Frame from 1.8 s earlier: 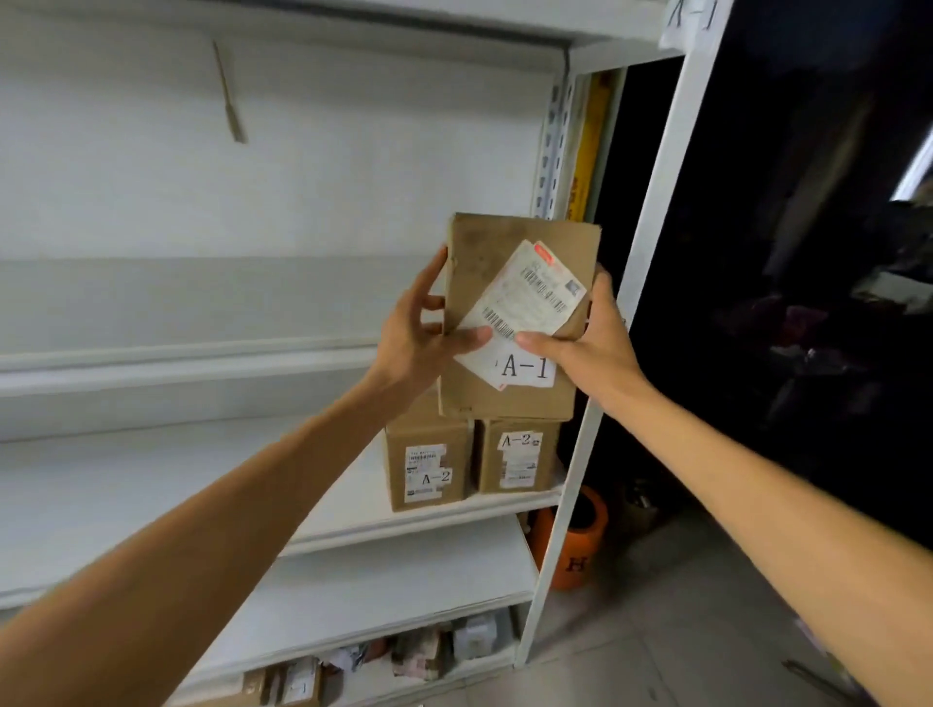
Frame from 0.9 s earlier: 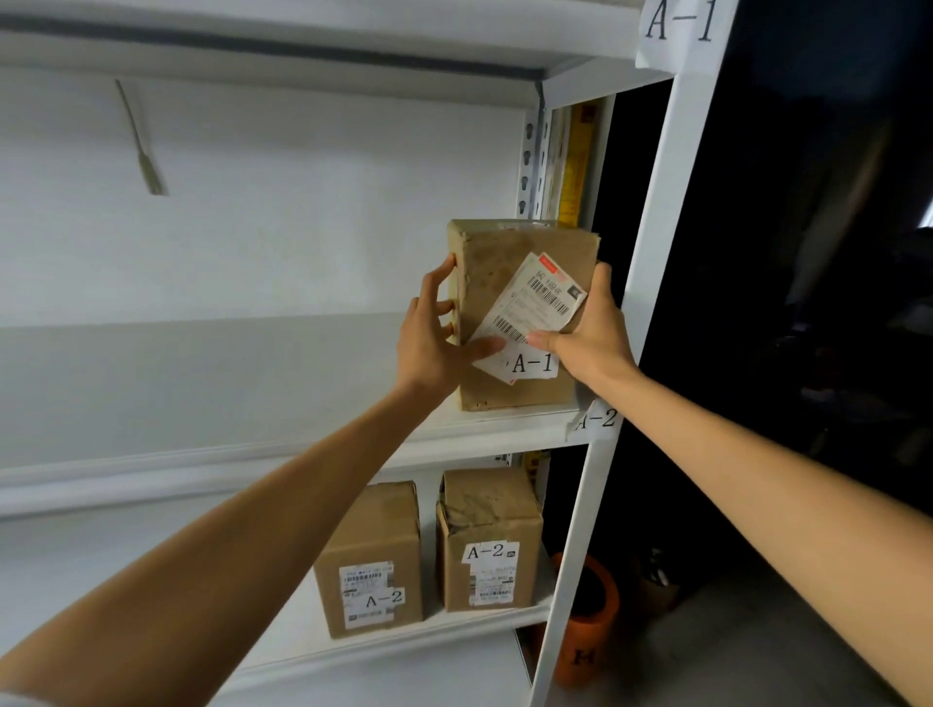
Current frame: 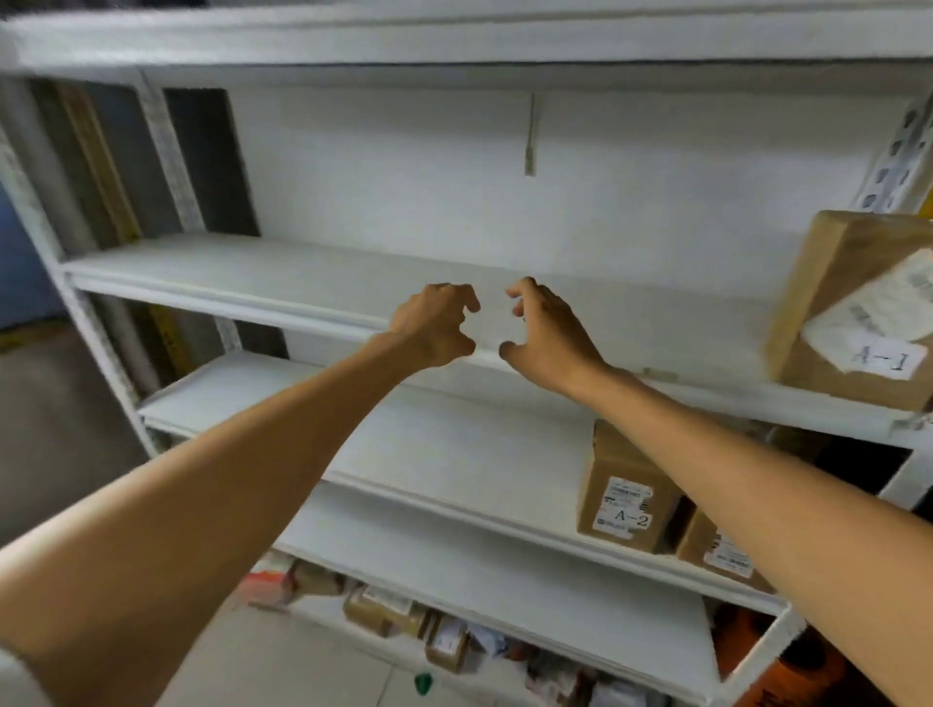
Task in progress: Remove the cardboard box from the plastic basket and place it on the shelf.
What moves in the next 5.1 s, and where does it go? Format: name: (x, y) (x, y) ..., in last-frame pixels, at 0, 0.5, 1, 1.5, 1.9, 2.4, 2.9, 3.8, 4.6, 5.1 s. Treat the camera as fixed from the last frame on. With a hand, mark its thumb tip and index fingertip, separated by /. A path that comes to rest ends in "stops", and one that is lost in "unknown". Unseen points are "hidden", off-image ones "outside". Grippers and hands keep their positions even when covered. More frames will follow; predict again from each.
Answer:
left hand: (470, 342)/(478, 305) outside unknown
right hand: (500, 344)/(510, 293) outside unknown

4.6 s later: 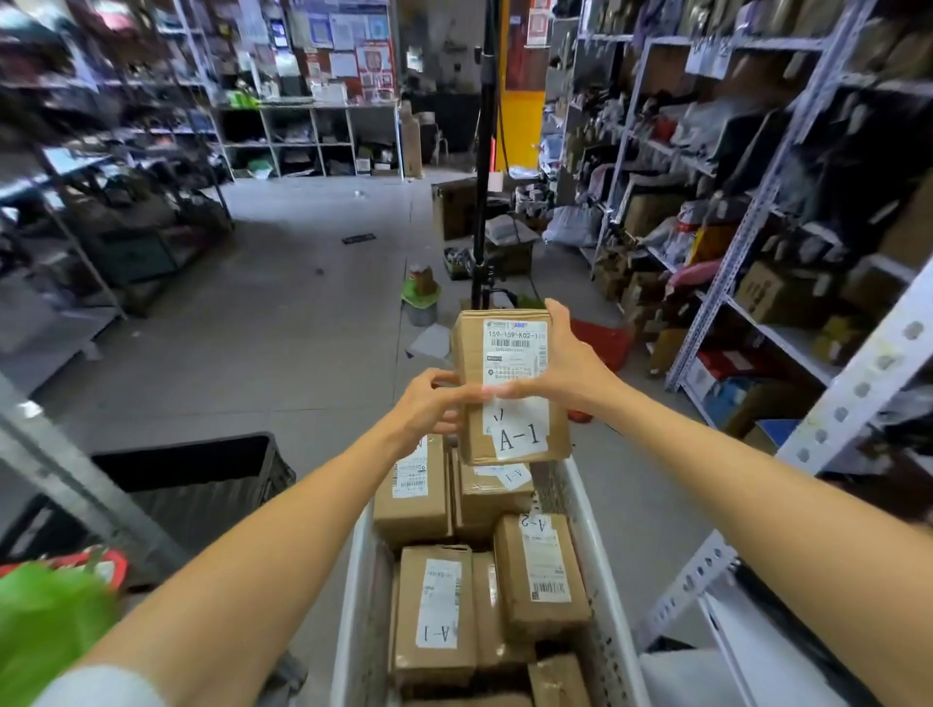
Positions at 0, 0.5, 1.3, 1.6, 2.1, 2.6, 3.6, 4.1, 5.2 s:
slim cardboard box labeled A-1: (512, 386) (484, 416) (626, 656) outside hidden hidden hidden hidden hidden
left hand: (497, 394)/(463, 377) (461, 423)/(439, 397) (554, 579)/(545, 514) outside unknown
right hand: (496, 394)/(546, 303) (469, 441)/(499, 363) (610, 652)/(712, 562) outside unknown

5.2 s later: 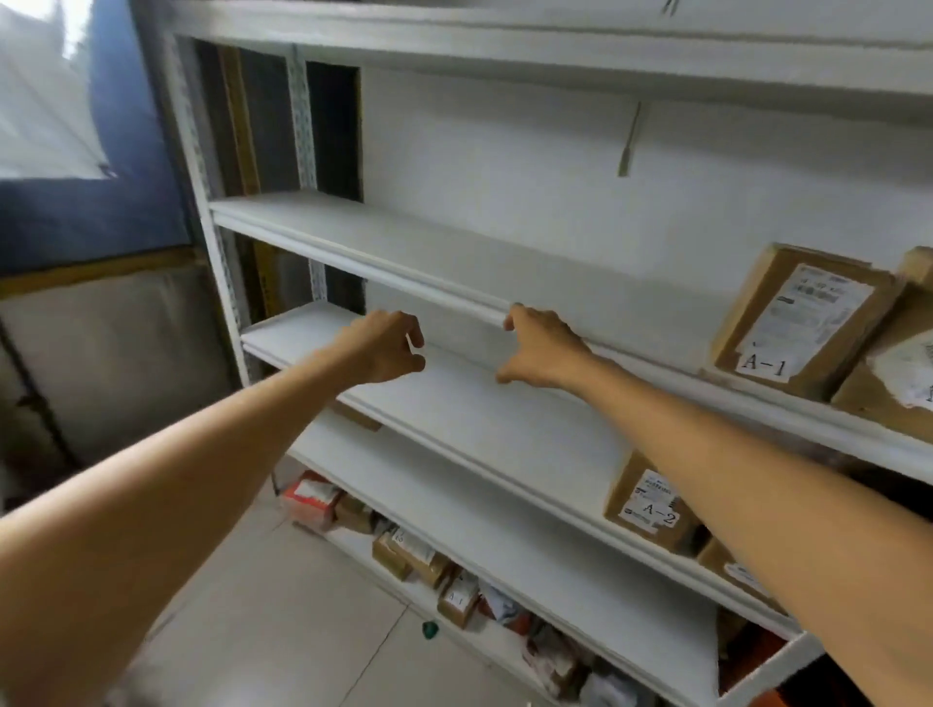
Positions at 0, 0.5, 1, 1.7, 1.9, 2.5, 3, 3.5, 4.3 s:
left hand: (423, 358)/(421, 342) outside unknown
right hand: (495, 376)/(510, 328) (44, 516)/(29, 458) unknown

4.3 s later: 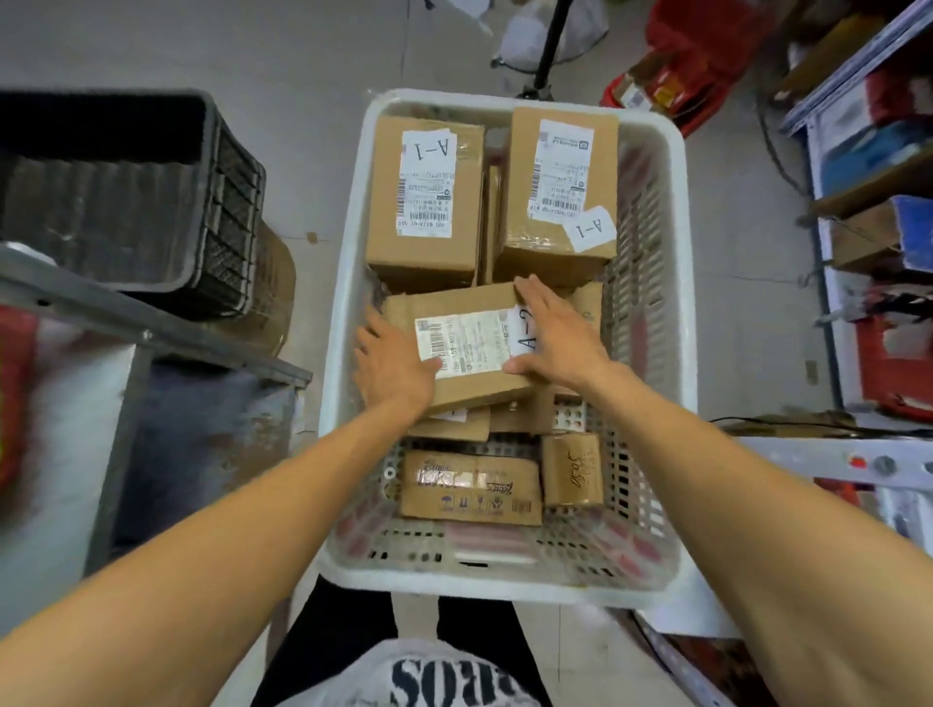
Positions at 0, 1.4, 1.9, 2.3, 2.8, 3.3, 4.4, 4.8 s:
cardboard box labeled A-2: (466, 346) (530, 335) outside hidden hidden hidden hidden hidden
left hand: (436, 361)/(372, 312) (506, 393)/(455, 218) unknown
right hand: (503, 370)/(522, 279) (518, 388)/(581, 297) outside unknown

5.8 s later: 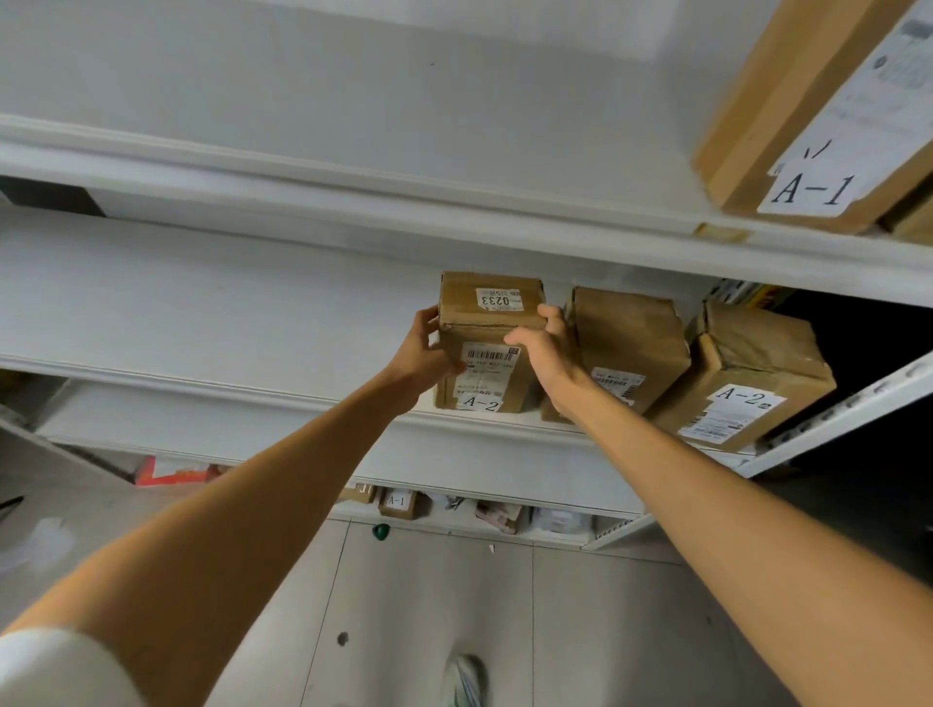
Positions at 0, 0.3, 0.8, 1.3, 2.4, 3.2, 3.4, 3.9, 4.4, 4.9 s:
left hand: (452, 373)/(447, 315) (440, 362)/(428, 311) (2, 540)/outside unknown
right hand: (501, 332)/(536, 304) (508, 343)/(514, 310) (84, 503)/(59, 445) unknown

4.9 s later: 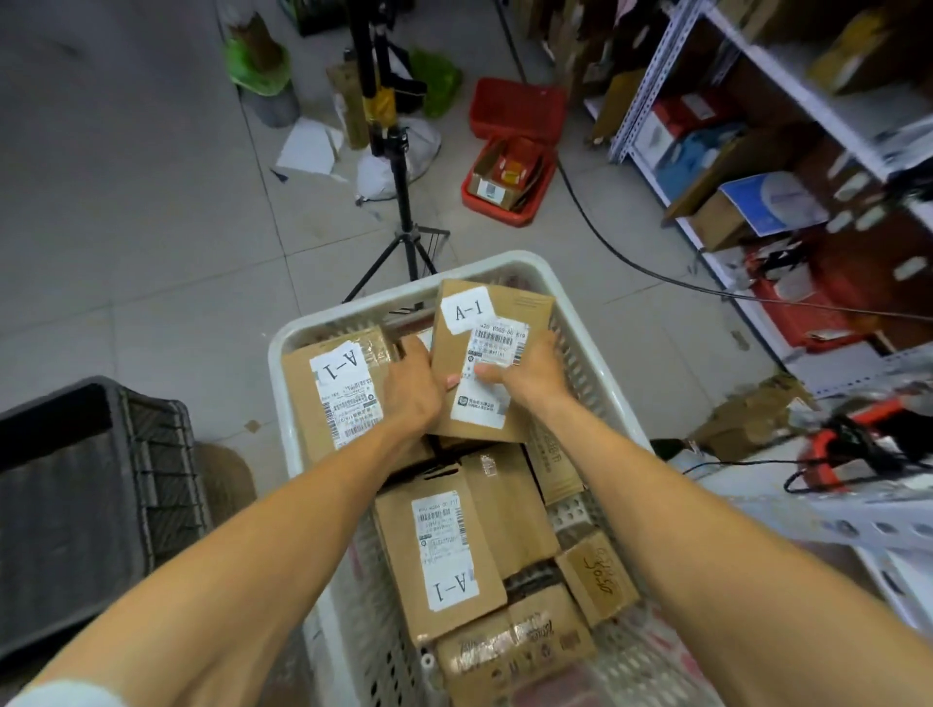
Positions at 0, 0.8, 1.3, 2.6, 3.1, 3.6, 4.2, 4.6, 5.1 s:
cardboard box with tilted A-1 corner sticker: (490, 360) (508, 406) (639, 608) hidden hidden hidden hidden hidden hidden
left hand: (453, 370)/(428, 356) (522, 520)/(396, 371) outside/(514, 662) unknown
right hand: (461, 376)/(508, 341) (551, 479)/(567, 350) outside unknown

